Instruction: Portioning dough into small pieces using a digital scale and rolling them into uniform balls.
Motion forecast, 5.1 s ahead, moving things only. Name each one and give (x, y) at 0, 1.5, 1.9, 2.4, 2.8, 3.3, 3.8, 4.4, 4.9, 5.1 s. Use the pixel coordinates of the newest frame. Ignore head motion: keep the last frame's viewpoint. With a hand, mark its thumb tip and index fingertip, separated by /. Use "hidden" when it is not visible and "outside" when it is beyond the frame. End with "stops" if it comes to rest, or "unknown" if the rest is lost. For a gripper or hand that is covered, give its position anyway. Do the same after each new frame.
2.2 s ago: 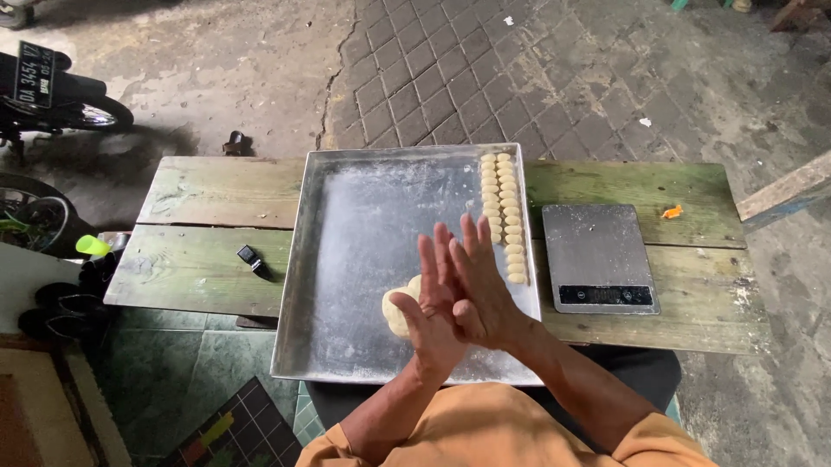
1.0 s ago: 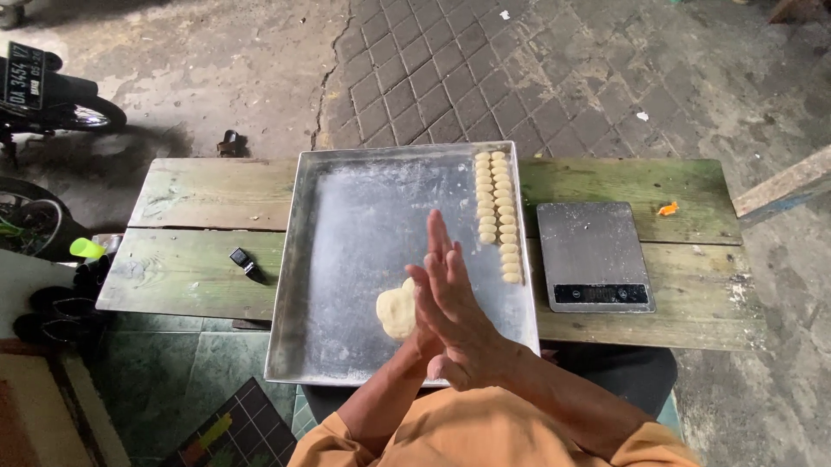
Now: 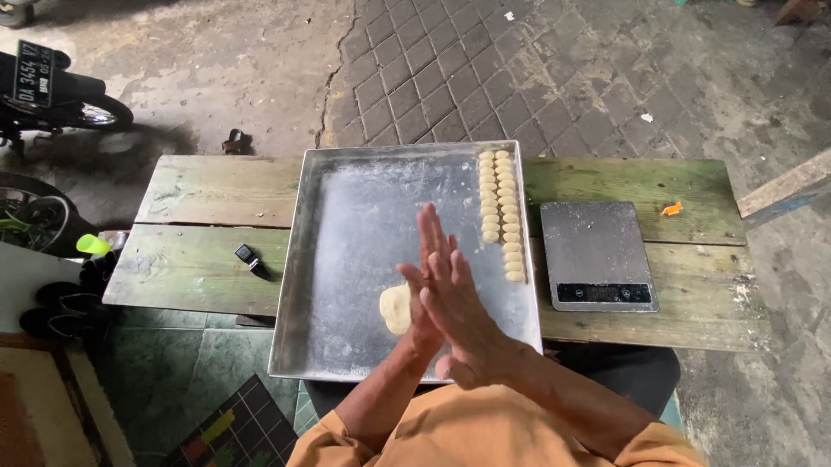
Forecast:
small oval dough ball: hidden hidden hidden hidden hidden (459, 300) (462, 302) (496, 249) stops
left hand: (392, 273)/(415, 217) (414, 269)/(440, 218) (414, 259)/(440, 215) (399, 260)/(428, 217) (408, 269)/(446, 233) (419, 269)/(455, 248) (422, 271)/(461, 251) (367, 293)/(394, 263) (355, 300)/(380, 269) (355, 299)/(380, 269)
right hand: (443, 353)/(425, 277) (444, 381)/(432, 296) (440, 357)/(431, 277) (415, 382)/(392, 312) (417, 346)/(403, 284) (451, 266)/(454, 213) (464, 311)/(462, 293) (498, 256)/(499, 245) (493, 256)/(499, 246) (495, 263)/(498, 253)

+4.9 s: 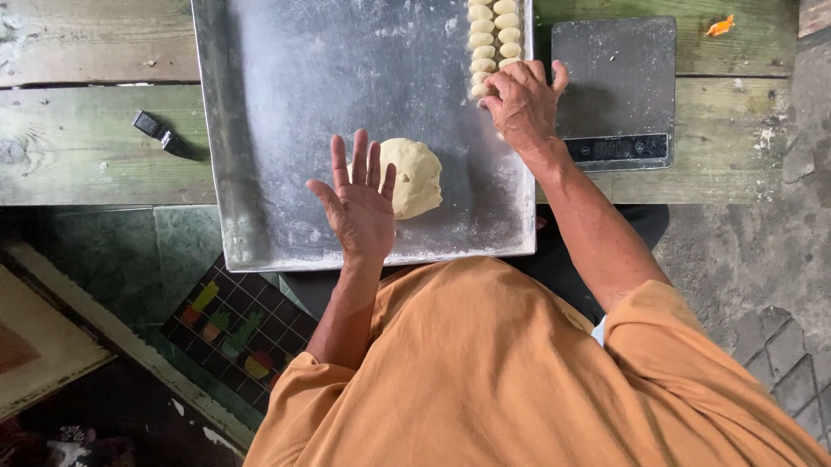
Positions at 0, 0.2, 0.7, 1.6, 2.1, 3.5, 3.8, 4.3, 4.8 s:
small piece of dough: hidden hidden hidden hidden (451, 176) (609, 110) stops
left hand: (310, 186)/(338, 137) (310, 186)/(337, 138) (347, 171)/(361, 143) (438, 208)/(420, 160) (433, 182)/(424, 146) (303, 263)/(310, 208) (378, 314)/(413, 294) (381, 308)/(392, 276) (359, 307)/(361, 273)
right hand: (481, 104)/(490, 90) (484, 113)/(489, 101) (479, 109)/(491, 92) (428, 169)/(427, 149) (447, 183)/(450, 179) (734, 143)/(718, 139) (724, 137)/(710, 134) (725, 139)/(709, 136) (708, 140)/(698, 133)

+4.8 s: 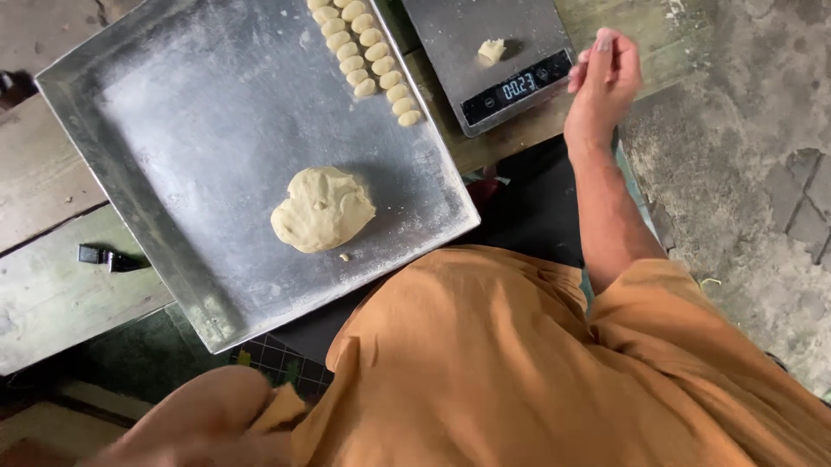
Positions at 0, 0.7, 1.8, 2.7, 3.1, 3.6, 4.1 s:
small piece of dough: (491, 52) (491, 52) (491, 52) (469, 72) hidden hidden hidden
left hand: (341, 338)/(333, 304) (360, 218)/(350, 191) (349, 207)/(341, 190) (371, 208)/(366, 188) (413, 197)/(409, 173) (302, 204)/(296, 154) (262, 302)/(271, 199)
right hand: (601, 39)/(591, 34) (357, 189)/(350, 179) (512, 55)/(514, 49) (483, 71)/(470, 65) (405, 184)/(392, 187) (363, 239)/(333, 216) (341, 271)/(287, 184)

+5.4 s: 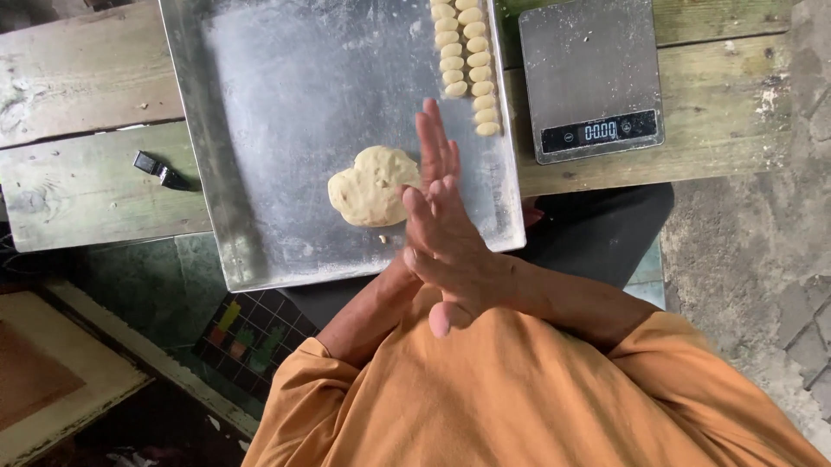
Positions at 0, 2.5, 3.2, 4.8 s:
left hand: (388, 194)/(412, 116) (412, 157)/(460, 108) (405, 149)/(453, 85) (407, 159)/(449, 96)
right hand: (451, 321)/(416, 229) (440, 206)/(440, 115) (443, 240)/(427, 158) (450, 204)/(424, 113)

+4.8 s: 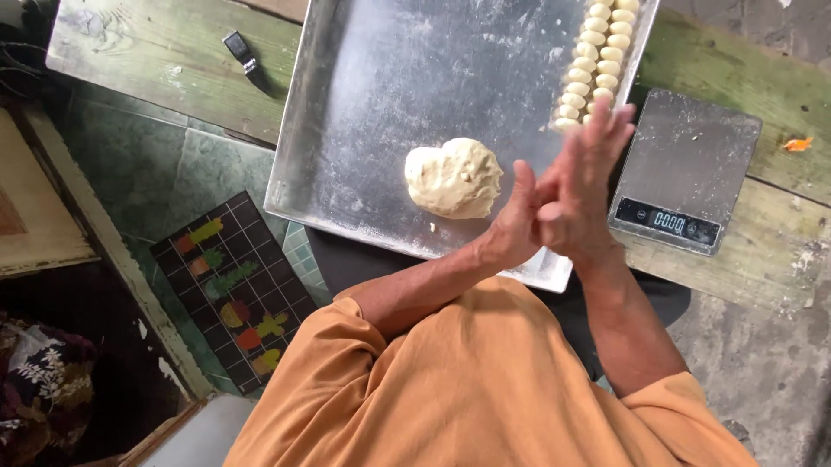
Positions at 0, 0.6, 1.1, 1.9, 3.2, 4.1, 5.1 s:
left hand: (517, 166)/(578, 129) (518, 140)/(586, 110) (511, 145)/(569, 116) (495, 145)/(566, 118) (526, 150)/(592, 128) (506, 143)/(572, 108) (499, 147)/(571, 113)
right hand: (540, 224)/(564, 133) (525, 223)/(560, 133) (505, 233)/(535, 158) (536, 203)/(573, 120) (534, 226)/(579, 137) (524, 207)/(566, 120) (546, 196)/(586, 116)

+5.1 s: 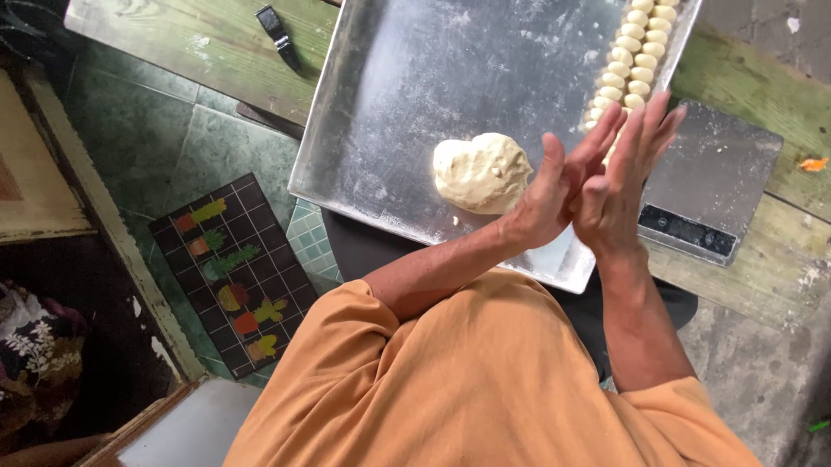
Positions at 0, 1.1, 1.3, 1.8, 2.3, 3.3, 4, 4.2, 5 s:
small piece of dough: hidden hidden hidden hidden hidden (546, 180) (586, 139) stops
left hand: (550, 138)/(619, 109) (558, 140)/(617, 94) (563, 145)/(626, 121) (538, 136)/(608, 100) (525, 123)/(590, 93) (522, 128)/(573, 118) (448, 150)/(478, 117) (425, 147)/(454, 113) (444, 155)/(460, 120)
right hand: (593, 190)/(641, 112) (554, 222)/(600, 150) (590, 179)/(640, 114) (566, 191)/(614, 116) (536, 186)/(573, 128) (578, 181)/(598, 145) (581, 145)/(590, 134) (578, 145)/(586, 139) (540, 170)/(546, 161)

